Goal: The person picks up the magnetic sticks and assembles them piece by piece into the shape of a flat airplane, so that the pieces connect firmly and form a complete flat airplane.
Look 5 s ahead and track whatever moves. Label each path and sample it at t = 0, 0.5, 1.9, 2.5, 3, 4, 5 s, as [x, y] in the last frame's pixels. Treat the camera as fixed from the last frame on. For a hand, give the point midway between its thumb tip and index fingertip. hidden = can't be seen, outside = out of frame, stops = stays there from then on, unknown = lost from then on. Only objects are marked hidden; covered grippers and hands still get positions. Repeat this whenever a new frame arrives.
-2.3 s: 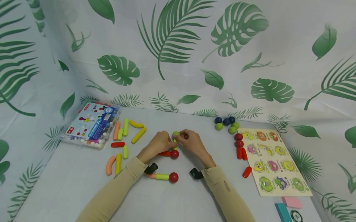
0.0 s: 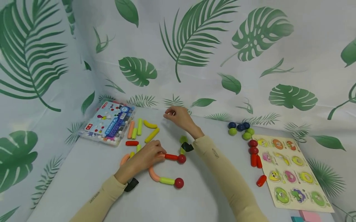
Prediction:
curved yellow magnetic stick: [150, 125] [148, 124] [200, 139] [207, 132] [208, 131] [192, 135] [193, 136]
right hand: [171, 115] [155, 124] [206, 140] [215, 131] [214, 133] [198, 136] [239, 128]

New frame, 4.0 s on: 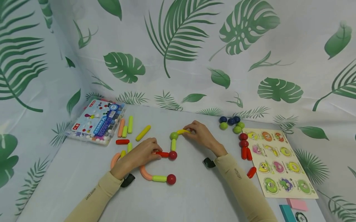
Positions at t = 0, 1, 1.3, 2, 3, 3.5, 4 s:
green magnetic ball: [224, 126] [223, 126] [223, 125] [215, 127] [197, 135] [194, 137] [192, 136]
left hand: [168, 155] [168, 156] [167, 156] [168, 155] [186, 131] stops
right hand: [190, 132] [230, 123] [229, 124] [220, 127] [201, 135] [199, 136] [198, 136]

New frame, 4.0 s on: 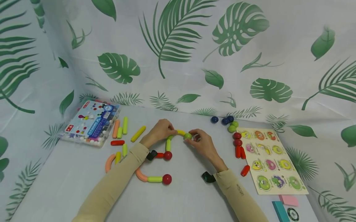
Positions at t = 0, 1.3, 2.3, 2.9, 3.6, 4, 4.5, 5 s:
long yellow magnetic stick: [138, 133] [161, 135] [185, 158] [189, 155] [192, 151] [189, 150] stops
left hand: [181, 132] [166, 138] [175, 148] [167, 156] stops
right hand: [193, 136] [199, 137] [201, 146] [195, 157] [198, 150] [195, 148] [193, 148] [214, 138]

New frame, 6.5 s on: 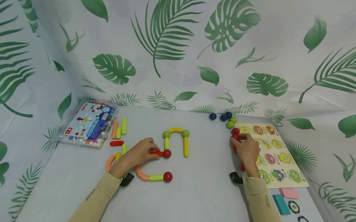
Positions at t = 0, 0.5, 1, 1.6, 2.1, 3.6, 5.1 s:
red magnetic ball: [236, 138] [236, 138] [236, 138] [236, 139] [236, 140] [210, 142] [190, 160]
left hand: [166, 155] [166, 155] [166, 155] [165, 156] [166, 155] [165, 155] [193, 145]
right hand: [242, 136] [243, 135] [241, 137] [241, 137] [241, 139] [216, 142] [196, 160]

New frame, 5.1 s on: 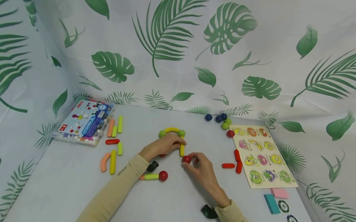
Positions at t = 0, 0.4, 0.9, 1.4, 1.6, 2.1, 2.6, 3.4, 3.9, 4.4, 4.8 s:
short red magnetic stick: [112, 142] [112, 142] [112, 142] [112, 139] [113, 139] [113, 140] [134, 139] [175, 157] [175, 157] [173, 155] [173, 155]
multicolored magnetic stick and ball assembly: [160, 154] [161, 155] [161, 155] [152, 153] stops
left hand: [189, 145] [190, 145] [186, 144] [144, 136] [127, 138] [121, 141] [142, 141] [181, 159] [179, 156] [175, 157] [175, 155]

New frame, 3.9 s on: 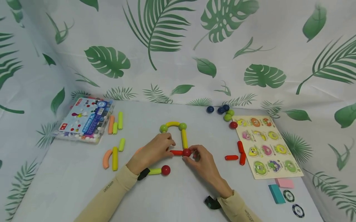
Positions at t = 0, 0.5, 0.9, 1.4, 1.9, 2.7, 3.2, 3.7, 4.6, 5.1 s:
green magnetic ball: [164, 129] [162, 129] [162, 129] [162, 129] [163, 120] [161, 118] stops
curved yellow magnetic stick: [173, 123] [171, 123] [171, 123] [170, 123] [172, 116] [170, 113] stops
green magnetic ball: [182, 126] [181, 124] [180, 124] [180, 124] [181, 118] [179, 115] stops
long yellow magnetic stick: [185, 139] [183, 137] [183, 137] [182, 137] [181, 130] [180, 127] stops
red magnetic ball: [186, 152] [185, 150] [185, 150] [185, 150] [182, 142] [182, 138] stops
short red magnetic stick: [176, 152] [175, 150] [174, 150] [175, 149] [172, 140] [172, 137] stops
multicolored magnetic stick and ball assembly: [154, 150] [155, 150] [154, 149] [154, 150] [152, 137] stops
left hand: [180, 151] [176, 152] [176, 150] [155, 151] [155, 137] [167, 162] [167, 162] [142, 146] [130, 145] [150, 159]
right hand: [192, 153] [191, 151] [190, 151] [190, 150] [187, 143] [187, 139] [187, 139] [187, 139] [189, 140] [185, 143]

